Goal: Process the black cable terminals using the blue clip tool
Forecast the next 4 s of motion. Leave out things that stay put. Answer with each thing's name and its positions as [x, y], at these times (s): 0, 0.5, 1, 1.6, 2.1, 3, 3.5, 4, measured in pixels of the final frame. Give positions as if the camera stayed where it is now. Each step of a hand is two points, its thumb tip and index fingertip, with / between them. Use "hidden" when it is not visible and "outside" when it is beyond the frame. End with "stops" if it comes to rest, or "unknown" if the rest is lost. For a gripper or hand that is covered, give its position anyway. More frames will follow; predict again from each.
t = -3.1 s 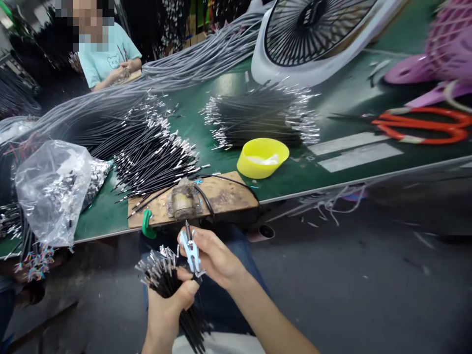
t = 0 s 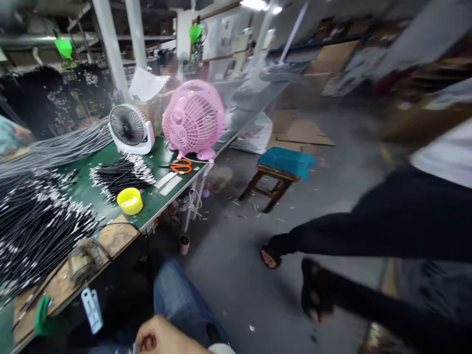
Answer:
right hand: [131, 331]/[125, 315] [103, 344]/outside [98, 350]/outside [109, 345]/outside [112, 335]/[118, 348] outside unknown

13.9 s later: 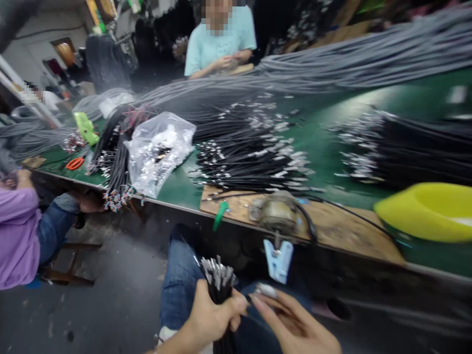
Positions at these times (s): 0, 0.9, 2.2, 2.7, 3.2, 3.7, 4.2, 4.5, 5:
bundle of black cables: [221, 294] [228, 284] [229, 274] [237, 272] [229, 283] [226, 288] [234, 292] [236, 289] [226, 283]
light blue clip: [278, 262] [278, 262] [292, 256] [290, 252] [284, 254] stops
left hand: [246, 293]/[229, 295] [265, 294]/[250, 294] [258, 275]/[254, 276] [267, 278]/[260, 276] [254, 288]/[257, 288] [256, 296]/[245, 290] [259, 293]/[255, 311] [274, 302]/[252, 302] [255, 288]/[250, 291]
right hand: [252, 300]/[257, 290] [279, 279]/[280, 298] [314, 232]/[272, 243] [317, 236]/[268, 240] [297, 279]/[291, 286] [272, 281]/[265, 289] [275, 288]/[263, 285] [274, 283]/[272, 300] [278, 278]/[280, 290]

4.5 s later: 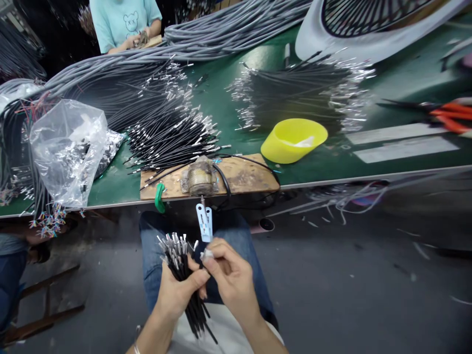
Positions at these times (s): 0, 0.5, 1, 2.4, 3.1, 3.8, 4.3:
bundle of black cables: [181, 271] [176, 268] [175, 267] [174, 264] [184, 278] stops
left hand: [207, 269]/[198, 274] [197, 260]/[196, 264] [196, 261]/[198, 276] [202, 257]/[195, 264] [207, 277]/[197, 288] [202, 262]/[196, 284] [199, 264]/[205, 278]
right hand: [204, 252]/[206, 267] [206, 246]/[209, 255] [201, 256]/[201, 261] [229, 214]/[212, 228] [198, 253]/[202, 269] [200, 253]/[204, 270] [209, 248]/[201, 258]

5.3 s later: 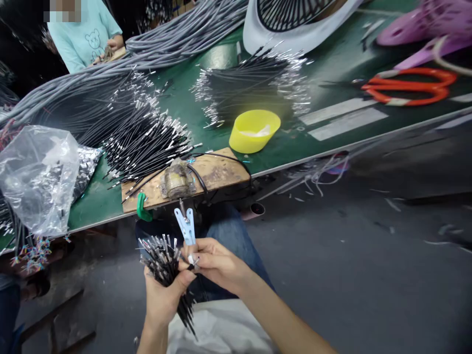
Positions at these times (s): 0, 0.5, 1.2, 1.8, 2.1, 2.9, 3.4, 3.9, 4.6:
bundle of black cables: [168, 273] [160, 270] [155, 275] [169, 272] [157, 277] [166, 274] [175, 281] stops
left hand: [194, 266]/[189, 272] [189, 261]/[180, 262] [172, 265]/[176, 272] [174, 266]/[176, 260] [181, 269]/[176, 267] [191, 266]/[187, 267] [191, 270]/[182, 269] [191, 270]/[192, 282] [194, 269]/[196, 283]
right hand: [195, 258]/[198, 266] [187, 204]/[173, 216] [175, 262]/[175, 268] [190, 252]/[196, 261] [190, 210]/[171, 228] [209, 236]/[204, 256] [184, 259]/[189, 267] [191, 251]/[188, 266] [199, 257]/[198, 267]

